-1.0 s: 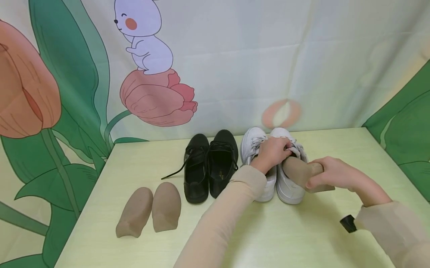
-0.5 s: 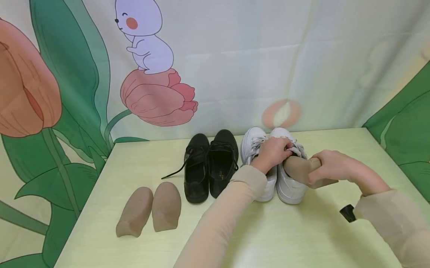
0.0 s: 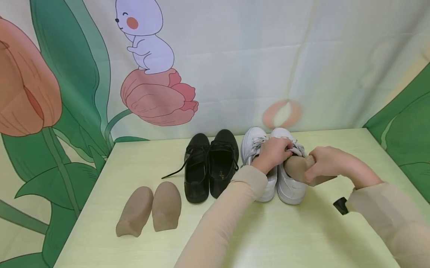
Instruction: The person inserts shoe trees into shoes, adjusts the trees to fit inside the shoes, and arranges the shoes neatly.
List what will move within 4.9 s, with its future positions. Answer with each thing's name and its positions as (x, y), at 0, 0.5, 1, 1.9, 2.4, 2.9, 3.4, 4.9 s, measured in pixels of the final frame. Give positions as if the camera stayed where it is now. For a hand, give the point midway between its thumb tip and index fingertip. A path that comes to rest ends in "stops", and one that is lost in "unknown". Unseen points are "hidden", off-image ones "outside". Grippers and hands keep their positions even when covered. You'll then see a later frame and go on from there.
right hand: (298, 167) (289, 169) (291, 165) (290, 167) (288, 170) (289, 166) stops

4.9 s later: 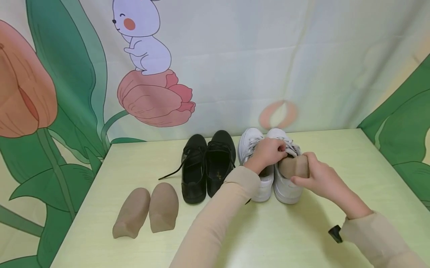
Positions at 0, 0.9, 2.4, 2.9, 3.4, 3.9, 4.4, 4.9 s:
right hand: (284, 163) (287, 157) (281, 156) stops

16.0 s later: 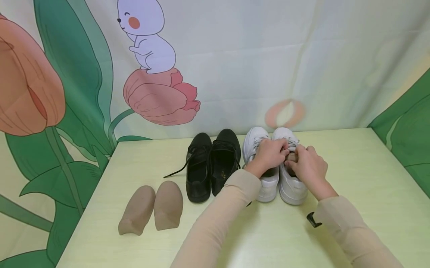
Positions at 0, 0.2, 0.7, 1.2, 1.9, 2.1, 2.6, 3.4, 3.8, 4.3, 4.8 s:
left hand: (273, 149) (273, 149) (273, 149) (274, 149) (274, 149) (274, 150) (275, 152) (275, 155) (274, 155) (269, 161) (270, 173)
right hand: (279, 158) (279, 158) (280, 156) (280, 158) (281, 159) (283, 159) (284, 160) (285, 158) (284, 157) (289, 150) (283, 151)

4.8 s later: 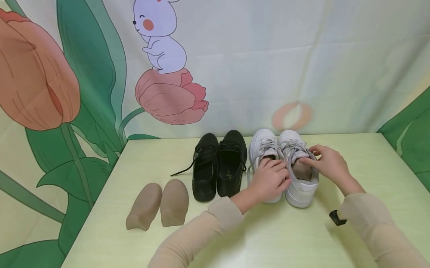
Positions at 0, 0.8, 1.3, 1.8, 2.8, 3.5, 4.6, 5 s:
left hand: (276, 174) (286, 177) unknown

